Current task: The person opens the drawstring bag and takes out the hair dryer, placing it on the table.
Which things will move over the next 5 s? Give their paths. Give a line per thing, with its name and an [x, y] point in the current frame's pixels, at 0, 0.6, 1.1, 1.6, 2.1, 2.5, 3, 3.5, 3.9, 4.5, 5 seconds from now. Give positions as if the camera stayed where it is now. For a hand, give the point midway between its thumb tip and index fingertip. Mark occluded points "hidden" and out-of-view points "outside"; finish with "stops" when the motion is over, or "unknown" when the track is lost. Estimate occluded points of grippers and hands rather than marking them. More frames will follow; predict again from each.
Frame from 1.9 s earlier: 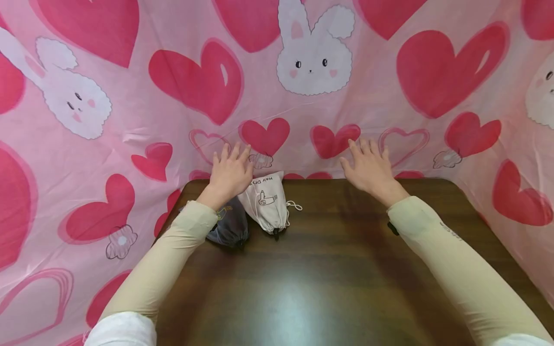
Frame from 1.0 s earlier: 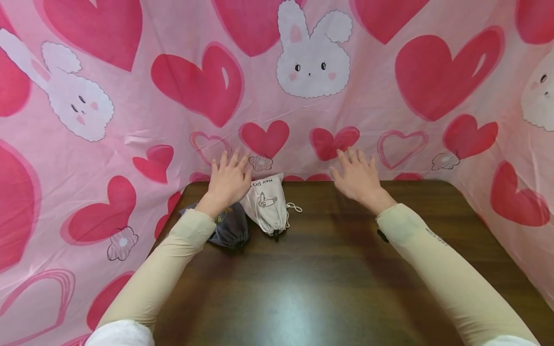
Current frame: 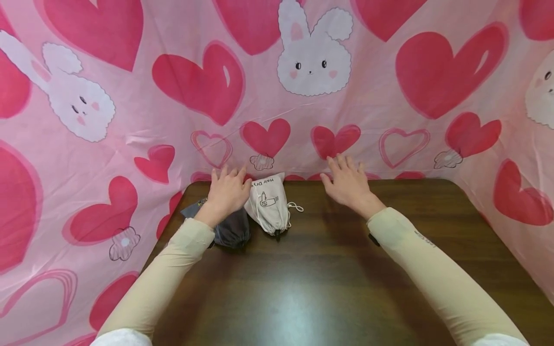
cream drawstring bag with hair dryer print: [267, 203] [267, 203] [267, 203] [267, 203] [267, 203] [266, 203] [266, 203] [270, 206] [275, 209] [282, 213] [286, 217]
left hand: [247, 173] [244, 198] [251, 215] [257, 225] [260, 225] [259, 226] [261, 228] [269, 233] [275, 238] [283, 245] [288, 250]
right hand: [326, 168] [319, 176] [311, 195] [294, 219] [288, 222] [288, 224] [291, 225] [299, 226] [305, 228] [314, 234] [317, 239]

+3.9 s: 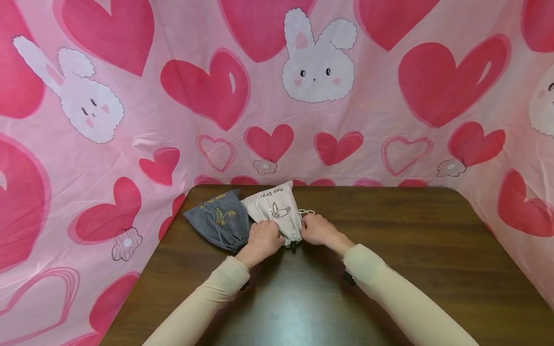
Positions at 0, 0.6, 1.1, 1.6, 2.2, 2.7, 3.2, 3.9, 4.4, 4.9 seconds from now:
cream drawstring bag with hair dryer print: [277, 212] [283, 217] [287, 220] stops
left hand: [276, 241] [284, 248] [289, 254] [296, 260] stops
right hand: [307, 232] [315, 238] [318, 244] [317, 250] [316, 249] [315, 250] [316, 250] [318, 249] stops

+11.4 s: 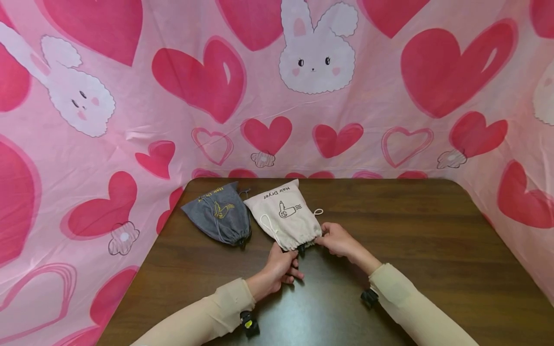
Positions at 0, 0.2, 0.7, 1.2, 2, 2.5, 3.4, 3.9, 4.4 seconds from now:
left hand: [294, 253] [294, 253] [294, 249] [293, 248] [289, 250] [285, 252] stops

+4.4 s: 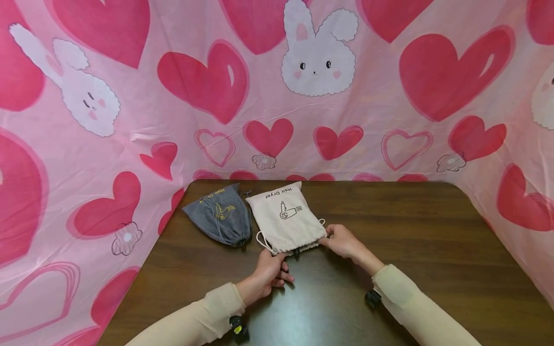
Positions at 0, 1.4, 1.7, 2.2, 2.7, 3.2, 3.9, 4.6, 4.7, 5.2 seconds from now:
left hand: [284, 257] [275, 252] stops

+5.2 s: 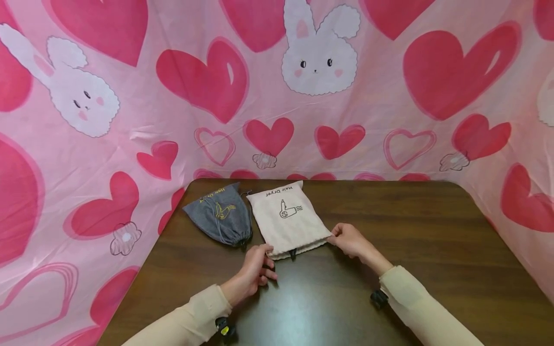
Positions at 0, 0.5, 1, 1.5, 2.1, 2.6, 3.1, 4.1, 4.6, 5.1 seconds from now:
cream drawstring bag with hair dryer print: [287, 216] [289, 217] [292, 218] [295, 218] stops
left hand: [272, 254] [277, 257] [289, 261] [307, 262] [319, 261] [296, 229] [260, 196] [263, 204] stops

